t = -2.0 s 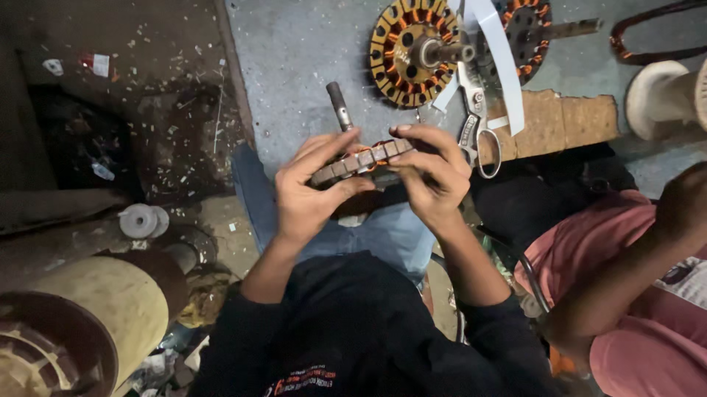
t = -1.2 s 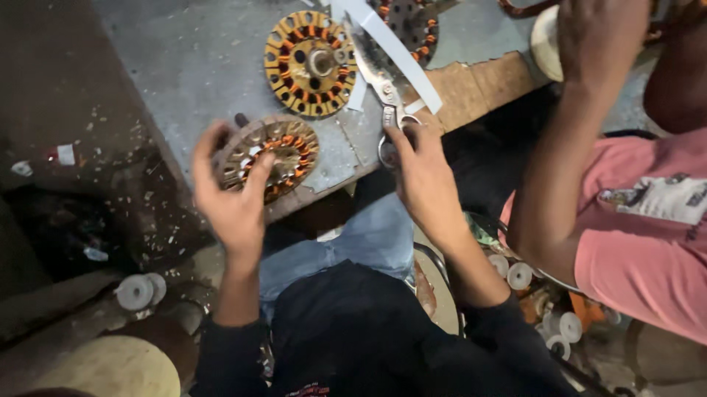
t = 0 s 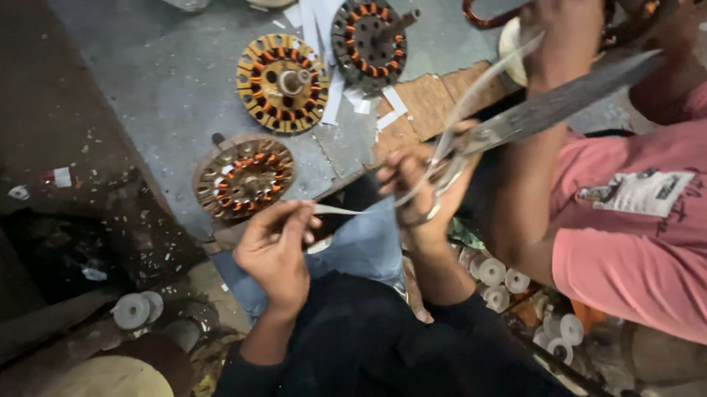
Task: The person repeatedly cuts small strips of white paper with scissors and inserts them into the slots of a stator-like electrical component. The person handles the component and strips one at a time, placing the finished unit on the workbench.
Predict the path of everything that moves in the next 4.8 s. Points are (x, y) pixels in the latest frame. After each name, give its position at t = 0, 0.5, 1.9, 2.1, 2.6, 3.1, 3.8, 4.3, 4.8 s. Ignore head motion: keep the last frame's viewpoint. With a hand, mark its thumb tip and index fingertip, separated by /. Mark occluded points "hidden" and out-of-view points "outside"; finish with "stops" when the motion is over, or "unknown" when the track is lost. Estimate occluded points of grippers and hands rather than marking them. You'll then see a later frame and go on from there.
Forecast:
brown stator with copper windings and shaft: (244, 176) (244, 176) (244, 176) (244, 176) (244, 176) (273, 212) (278, 220) stops
large steel scissors: (481, 137) (447, 119) (360, 175) (326, 145) (304, 142) stops
long white paper strip: (436, 160) (348, 128) (329, 120) stops
small white paper piece: hidden hidden (309, 208) (317, 214) (349, 199) (296, 216) (290, 220) stops
left hand: (307, 207)/(298, 197) (302, 192)/(296, 178) (307, 214)/(306, 199) (310, 222)/(310, 206) (268, 209)/(216, 202) (277, 227)/(253, 197) (280, 229)/(263, 203) stops
right hand: (409, 164)/(459, 126) (412, 139)/(454, 111) (382, 219)/(374, 165) (364, 165)/(336, 125) (352, 194)/(350, 182) (308, 221)/(299, 221) (302, 218)/(291, 218) (294, 227)/(283, 221) (293, 230)/(277, 219)

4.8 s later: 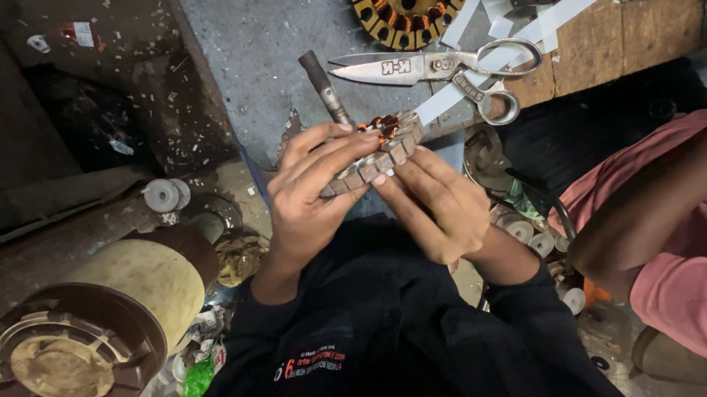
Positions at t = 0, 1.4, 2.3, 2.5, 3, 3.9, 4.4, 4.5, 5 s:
brown stator with copper windings and shaft: (372, 158) (371, 187) (363, 134) (353, 137) (366, 114) (321, 121) stops
large steel scissors: (440, 66) (440, 66) (440, 66) (440, 66) (440, 66) (538, 119) (504, 198) (488, 206) (431, 204)
long white paper strip: (508, 53) (508, 53) (508, 53) (508, 53) (508, 53) (508, 53) (556, 109) (543, 110) (487, 104)
left hand: (374, 175)/(368, 140) (390, 207)/(363, 167) (371, 165)/(354, 115) (369, 154)/(356, 121) (368, 111)/(363, 82) (430, 166)/(435, 133) (439, 169)/(436, 138) (435, 160)/(431, 132) (400, 159)/(398, 136)
right hand: (391, 184)/(381, 171) (393, 183)/(398, 165) (404, 129)/(404, 130) (393, 126)/(390, 130) (443, 135)/(411, 96) (558, 172)/(578, 114) (467, 235)/(489, 197) (459, 242)/(479, 202) (419, 260)/(428, 196)

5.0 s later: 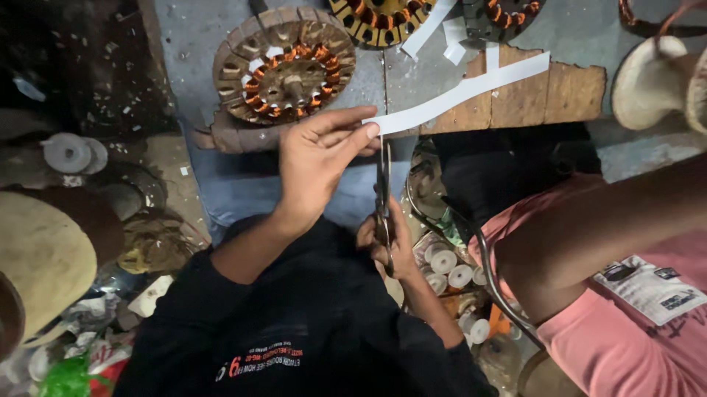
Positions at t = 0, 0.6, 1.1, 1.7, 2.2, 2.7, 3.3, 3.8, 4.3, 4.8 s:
brown stator with copper windings and shaft: (284, 66) (284, 66) (284, 66) (326, 78) (334, 137) (338, 142) (340, 143) stops
large steel scissors: (383, 198) (385, 184) (420, 82) (406, 72) stops
long white paper strip: (460, 94) (454, 92) (482, 83) stops
small white paper piece: hidden hidden (373, 158) (412, 142) (360, 155) (359, 161) (355, 156) (360, 153) hidden hidden
left hand: (370, 133)/(370, 111) (361, 140)/(358, 114) (361, 163)/(366, 139) (333, 85)/(317, 39) (334, 156)/(333, 113) (340, 163)/(337, 120) (339, 155)/(338, 119) (339, 152)/(339, 116) stops
right hand: (364, 252)/(381, 190) (368, 229)/(386, 175) (449, 145)/(447, 76) (415, 145)/(429, 129) (357, 163)/(363, 163) (369, 166)/(368, 159) (355, 158)/(352, 152) (358, 155)/(351, 146) (367, 173)/(350, 148) (369, 179)/(347, 148)

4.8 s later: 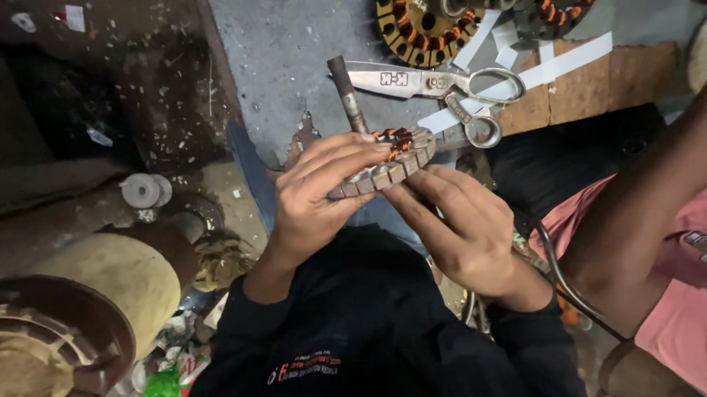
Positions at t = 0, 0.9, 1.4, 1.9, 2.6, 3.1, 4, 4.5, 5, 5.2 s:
brown stator with copper windings and shaft: (384, 164) (387, 191) (382, 177) (383, 149) (393, 182) (371, 138) (344, 96) stops
large steel scissors: (436, 84) (436, 84) (436, 84) (436, 84) (436, 84) (436, 84) (436, 84) (490, 107) (576, 197) (482, 212)
left hand: (381, 183)/(380, 146) (392, 211)/(373, 173) (393, 201)/(364, 143) (391, 186)/(375, 143) (375, 200)/(386, 190) (374, 167)/(341, 112) (343, 132)/(323, 109) (439, 170)/(463, 140) (459, 157)/(465, 140) (451, 145)/(449, 117)
right hand: (413, 205)/(389, 180) (397, 198)/(403, 173) (396, 190)/(408, 158) (398, 148)/(403, 159) (408, 191)/(426, 187) (395, 145)/(415, 135) (502, 122)/(489, 84) (526, 145)/(534, 97) (518, 221)/(560, 189) (452, 249)/(480, 207)

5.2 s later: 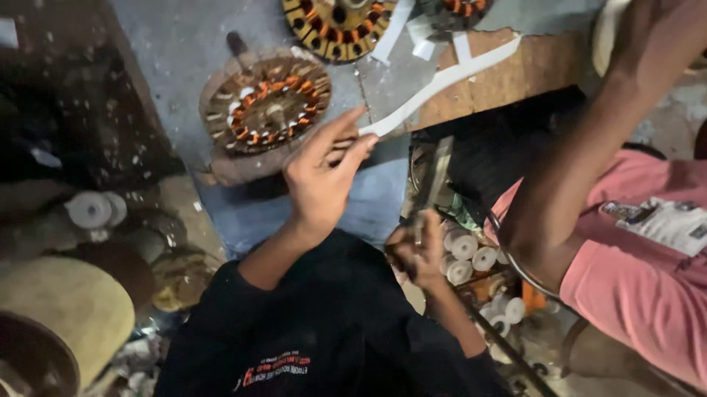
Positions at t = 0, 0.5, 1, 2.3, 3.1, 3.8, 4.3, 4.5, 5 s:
brown stator with copper windings and shaft: (266, 101) (266, 101) (266, 101) (289, 124) (306, 160) (306, 158) (307, 157) (307, 156) (311, 164)
large steel scissors: (425, 210) (382, 194) (398, 197) (355, 83) stops
long white paper strip: (439, 82) (426, 100) (439, 72) stops
small white paper piece: hidden hidden (340, 158) (359, 162) (310, 167) (308, 162) (306, 161) hidden hidden
left hand: (368, 141)/(360, 114) (343, 155)/(334, 127) (334, 166)/(337, 145) (276, 142)/(261, 103) (303, 176)/(286, 141) (297, 168)/(287, 137) (298, 170)/(288, 135) (299, 173)/(288, 136) (303, 182)/(297, 148)
right hand: (401, 248)/(423, 204) (375, 253)/(379, 187) (383, 239)/(387, 180) (364, 165)/(370, 152) (318, 173)/(311, 164) (308, 166)/(295, 160) (317, 175)/(294, 160) (325, 185)/(296, 161) (330, 185)/(301, 168)

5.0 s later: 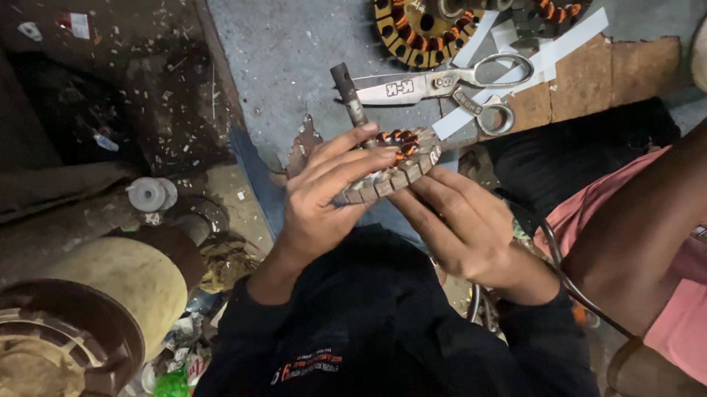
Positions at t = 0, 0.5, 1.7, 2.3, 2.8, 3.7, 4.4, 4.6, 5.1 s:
brown stator with copper windings and shaft: (389, 169) (387, 186) (368, 130) (357, 126) (341, 104) stops
large steel scissors: (444, 82) (444, 82) (444, 82) (444, 82) (451, 87) (494, 112) (443, 209) (443, 201) (449, 190)
long white paper strip: (523, 73) (523, 73) (523, 73) (523, 73) (523, 73) (512, 77) (489, 101) (485, 101) (489, 87)
left hand: (382, 189)/(386, 156) (397, 214)/(377, 149) (366, 160)/(337, 97) (372, 149)/(359, 116) (446, 210)/(460, 179) (454, 167)/(463, 145) (413, 157)/(409, 132) (410, 160)/(402, 133) (403, 167)/(405, 144)
right hand: (416, 198)/(394, 181) (396, 195)/(410, 148) (399, 136)/(414, 130) (395, 129)/(392, 123) (518, 146)/(503, 93) (548, 171)/(550, 108) (433, 261)/(444, 198) (431, 256)/(436, 185) (432, 238)/(434, 184)

